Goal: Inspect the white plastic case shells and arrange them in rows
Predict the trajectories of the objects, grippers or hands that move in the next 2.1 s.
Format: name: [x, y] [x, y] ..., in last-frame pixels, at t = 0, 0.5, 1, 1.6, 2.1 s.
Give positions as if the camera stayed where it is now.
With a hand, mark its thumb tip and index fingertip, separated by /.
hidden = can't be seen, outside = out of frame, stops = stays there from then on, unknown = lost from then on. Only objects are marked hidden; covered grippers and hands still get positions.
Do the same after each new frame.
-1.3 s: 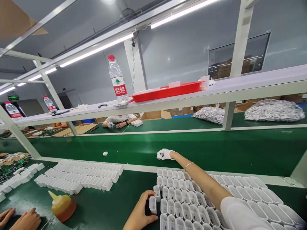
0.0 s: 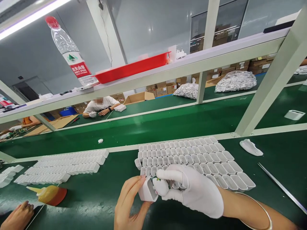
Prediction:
white plastic case shell: [148, 190] [151, 188] [153, 189] [160, 194] [160, 193]
white case insert with circuit board: [161, 187] [161, 181] [159, 179] [160, 184] [161, 184]
left hand: [147, 195]/[146, 181] [149, 192]/[149, 179] [153, 192]/[151, 178] [164, 200]/[155, 180] [161, 195]/[157, 180]
right hand: [161, 196]/[160, 202] [167, 187]/[168, 198] [159, 206]/[157, 200] [158, 203]/[143, 171] [160, 207]/[144, 175]

